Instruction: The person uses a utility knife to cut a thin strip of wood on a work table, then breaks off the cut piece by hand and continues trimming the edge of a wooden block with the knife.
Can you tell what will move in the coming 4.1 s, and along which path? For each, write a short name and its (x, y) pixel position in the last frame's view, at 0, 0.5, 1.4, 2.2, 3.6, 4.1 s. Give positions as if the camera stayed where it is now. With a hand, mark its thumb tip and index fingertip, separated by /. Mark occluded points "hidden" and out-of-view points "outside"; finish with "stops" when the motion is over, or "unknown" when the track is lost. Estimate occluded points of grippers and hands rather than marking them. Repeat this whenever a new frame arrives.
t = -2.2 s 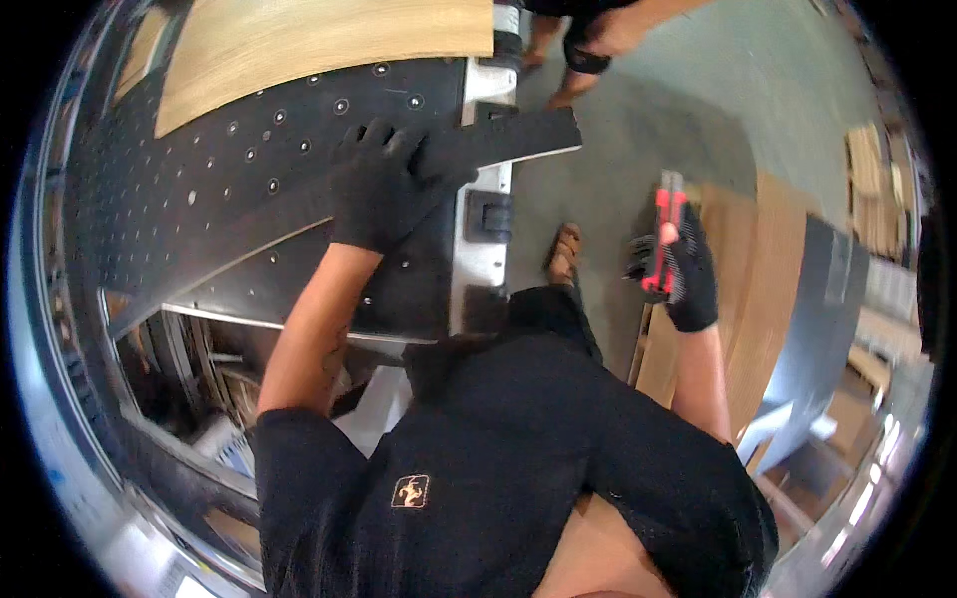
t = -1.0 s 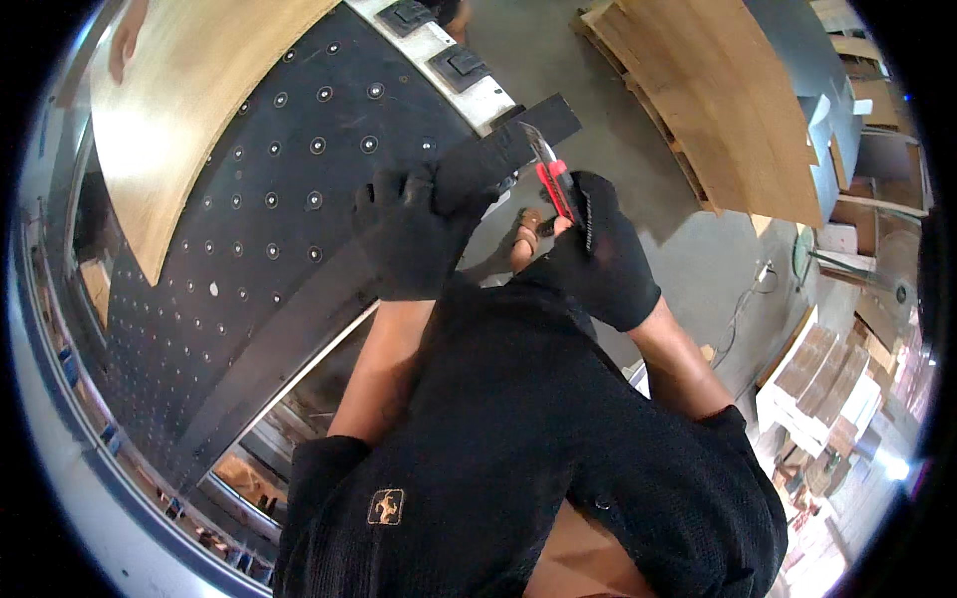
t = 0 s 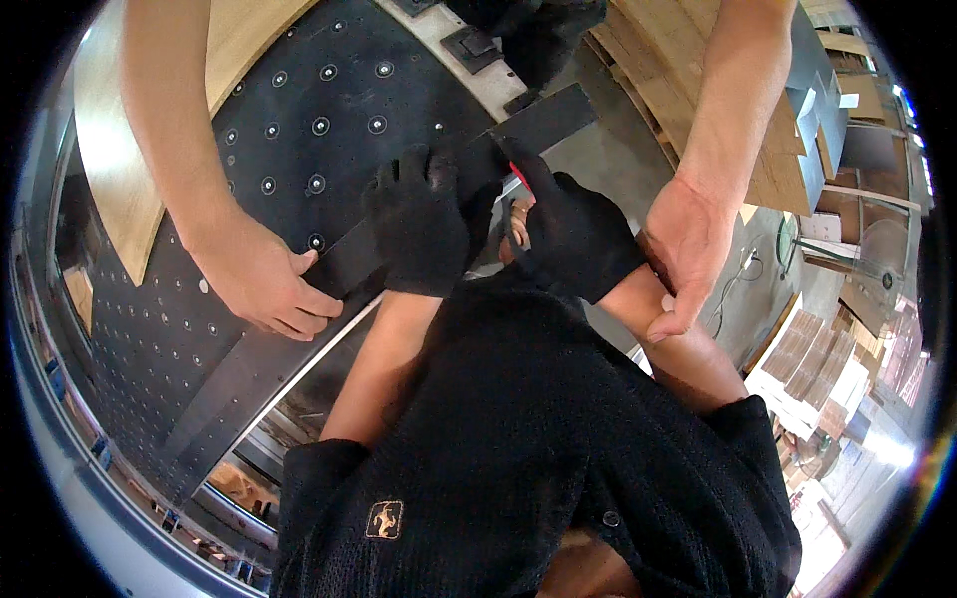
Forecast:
red and black utility knife: (519, 175) (519, 179) (536, 196) (549, 188) (525, 171) (606, 300)
right hand: (525, 230)/(517, 155) (515, 230)/(516, 149) (522, 238)/(532, 162) (562, 215)/(542, 153) (545, 210)/(513, 128) (616, 315)/(601, 281)

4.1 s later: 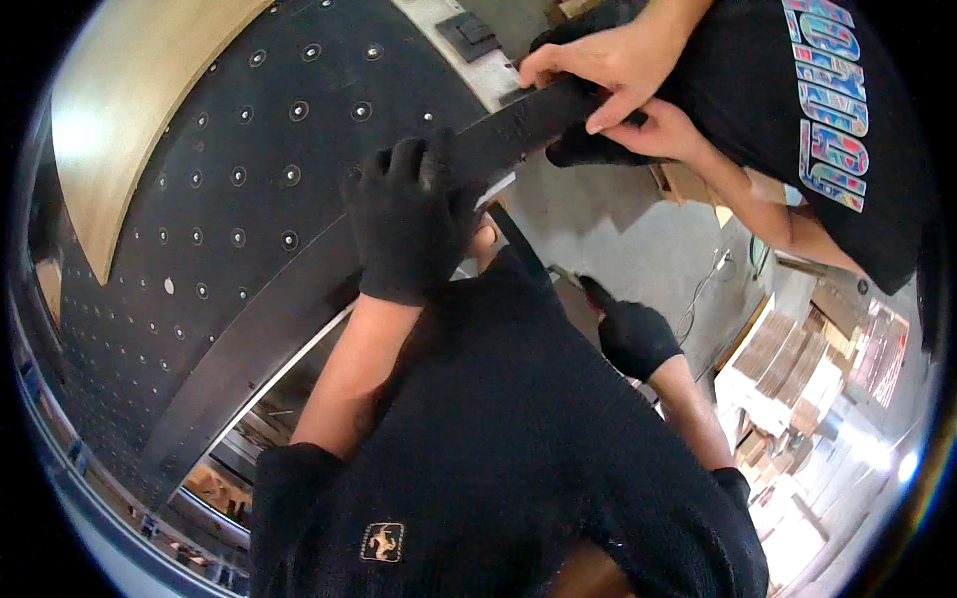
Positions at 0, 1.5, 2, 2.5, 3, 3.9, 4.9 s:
red and black utility knife: (592, 303) (523, 155) (507, 131) (485, 102) (467, 90) (483, 84) (479, 92)
long black laminated chipboard strip: (320, 278) (296, 277) (273, 260) (251, 249) (261, 237) (209, 237) (235, 238)
left hand: (460, 185)/(442, 127) (447, 152)/(436, 119) (428, 130)/(414, 95) (422, 106)/(399, 62) (413, 113)/(399, 74) (367, 69)/(372, 46) (385, 90)/(383, 57)
right hand: (602, 319)/(587, 283) (530, 193)/(523, 121) (519, 165)/(503, 99) (499, 129)/(477, 67) (484, 116)/(454, 61) (482, 120)/(473, 46) (483, 120)/(461, 55)

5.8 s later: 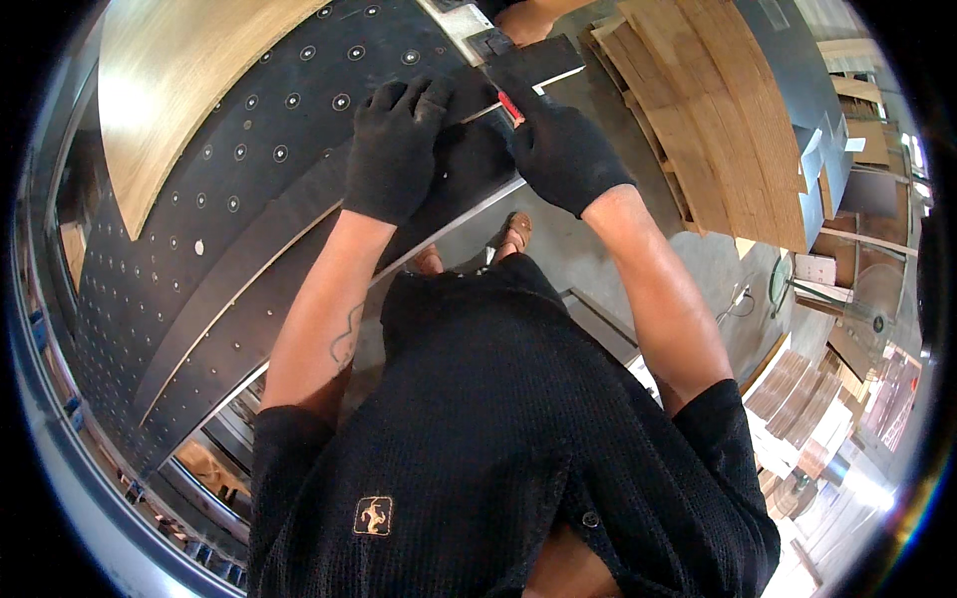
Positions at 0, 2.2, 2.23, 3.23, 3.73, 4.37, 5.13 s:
red and black utility knife: (510, 108) (528, 105) (523, 104) (587, 194) (430, 208) (520, 181) (520, 181)
long black laminated chipboard strip: (311, 200) (307, 197) (305, 198) (310, 195) (285, 206) (345, 209) (374, 195)
left hand: (440, 119)/(442, 85) (446, 117)/(435, 83) (448, 117)/(436, 84) (453, 119)/(440, 78) (428, 121)/(421, 71) (504, 142)/(510, 93) (530, 143)/(530, 84)
right hand: (520, 125)/(499, 68) (546, 130)/(521, 75) (541, 127)/(517, 71) (599, 210)/(565, 162) (458, 223)/(440, 197) (637, 55)/(639, 39) (583, 25)/(589, 16)

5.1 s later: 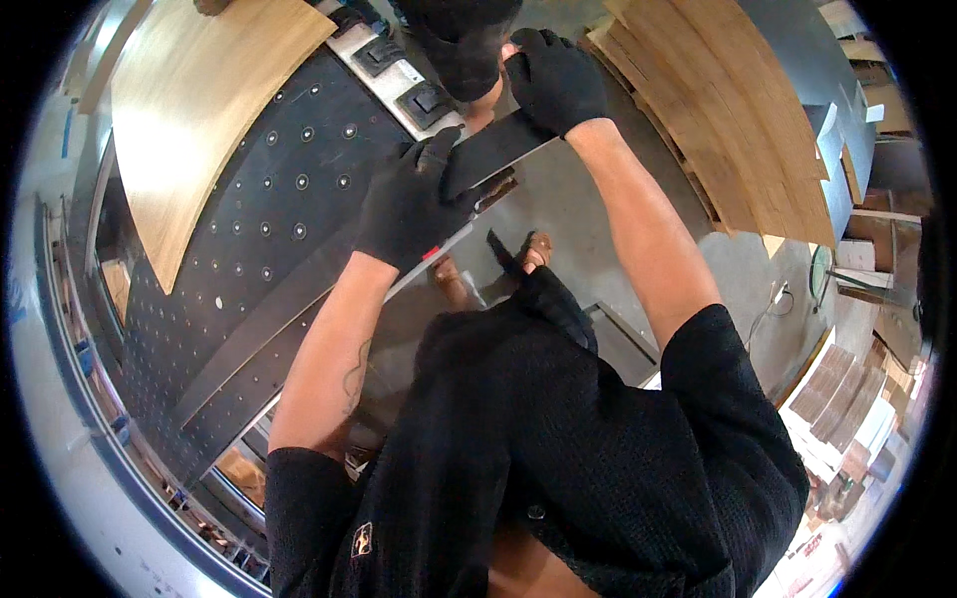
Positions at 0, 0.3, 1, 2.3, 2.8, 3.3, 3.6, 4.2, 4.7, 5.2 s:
long black laminated chipboard strip: (329, 265) (332, 263) (326, 265) (289, 281) (285, 279) (287, 277) (288, 279) (260, 274) (209, 362) (197, 373)
left hand: (468, 193)/(457, 135) (464, 193)/(454, 141) (456, 205)/(449, 152) (408, 219)/(394, 174) (408, 218)/(393, 172) (411, 219)/(397, 173) (410, 217)/(393, 170) (366, 212)/(350, 181) (282, 332)/(275, 306) (270, 377)/(256, 346)
right hand: (511, 54)/(521, 40) (567, 1)/outside (483, 62)/(495, 57) (447, 85)/(459, 74) (446, 52)/(457, 39) (441, 57)/(448, 46) (467, 164)/(467, 119) (448, 158)/(463, 132) (344, 331)/(378, 308) (324, 369)/(355, 370)

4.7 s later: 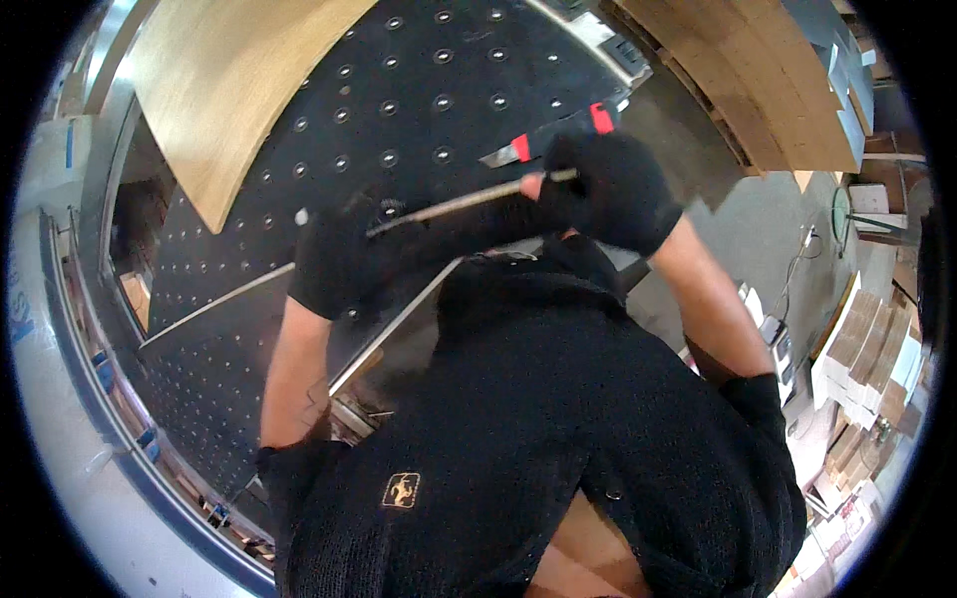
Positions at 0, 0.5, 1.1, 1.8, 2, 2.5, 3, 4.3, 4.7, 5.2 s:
long black laminated chipboard strip: (296, 274) (257, 325) (230, 279) (204, 301) (211, 301) (223, 289) (225, 278) (221, 276) (215, 269) (204, 308)
short black chipboard offcut: hidden hidden hidden hidden hidden hidden hidden (365, 386) (358, 398) (437, 420)
left hand: (407, 226)/(395, 194) (364, 314)/(346, 271) (326, 330)/(330, 310) (279, 336)/(276, 306) (290, 317)/(284, 294) (311, 327)/(302, 292) (306, 304)/(291, 271) (313, 312)/(302, 275) (313, 311)/(302, 273) (298, 359)/(286, 329)
right hand: (523, 186)/(551, 167) (454, 277)/(492, 277) (433, 362)/(454, 365) (346, 385)/(363, 379) (348, 385)/(363, 379) (367, 394)/(380, 393) (317, 460)/(324, 448) (364, 406)/(373, 376) (366, 423)/(367, 386) (425, 435)/(440, 413)

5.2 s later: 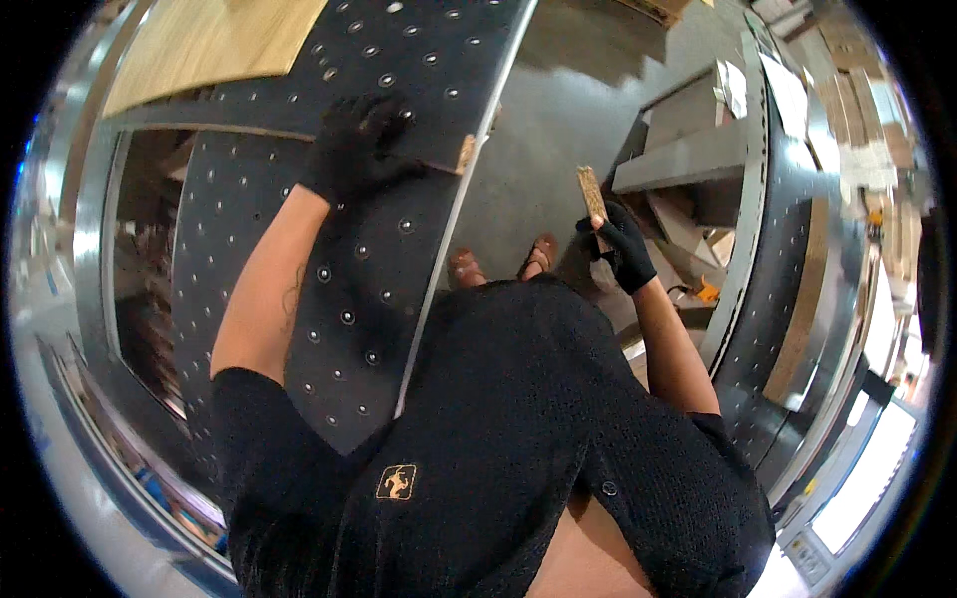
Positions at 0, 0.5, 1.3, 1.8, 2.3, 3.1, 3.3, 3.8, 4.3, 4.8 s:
long black laminated chipboard strip: (284, 115) (289, 114) (314, 104) (303, 111) (310, 106) (384, 41) (398, 40) (401, 21) outside outside
short black chipboard offcut: (594, 205) (608, 204) (546, 129) (605, 79) (576, 119) (675, 65) hidden hidden hidden hidden
left hand: (417, 161)/(405, 99) (422, 105)/(410, 95) (445, 70)/(427, 76) (428, 75)/(416, 78) (457, 103)/(442, 72) (485, 17)/(449, 7) (483, 26)/(450, 12) (503, 20)/(480, 2) outside outside
right hand: (594, 221)/(589, 211) (629, 204)/(598, 202) (536, 152)/(556, 121) (558, 129)/(595, 98) (572, 145)/(571, 135) (706, 9)/(685, 10) unknown

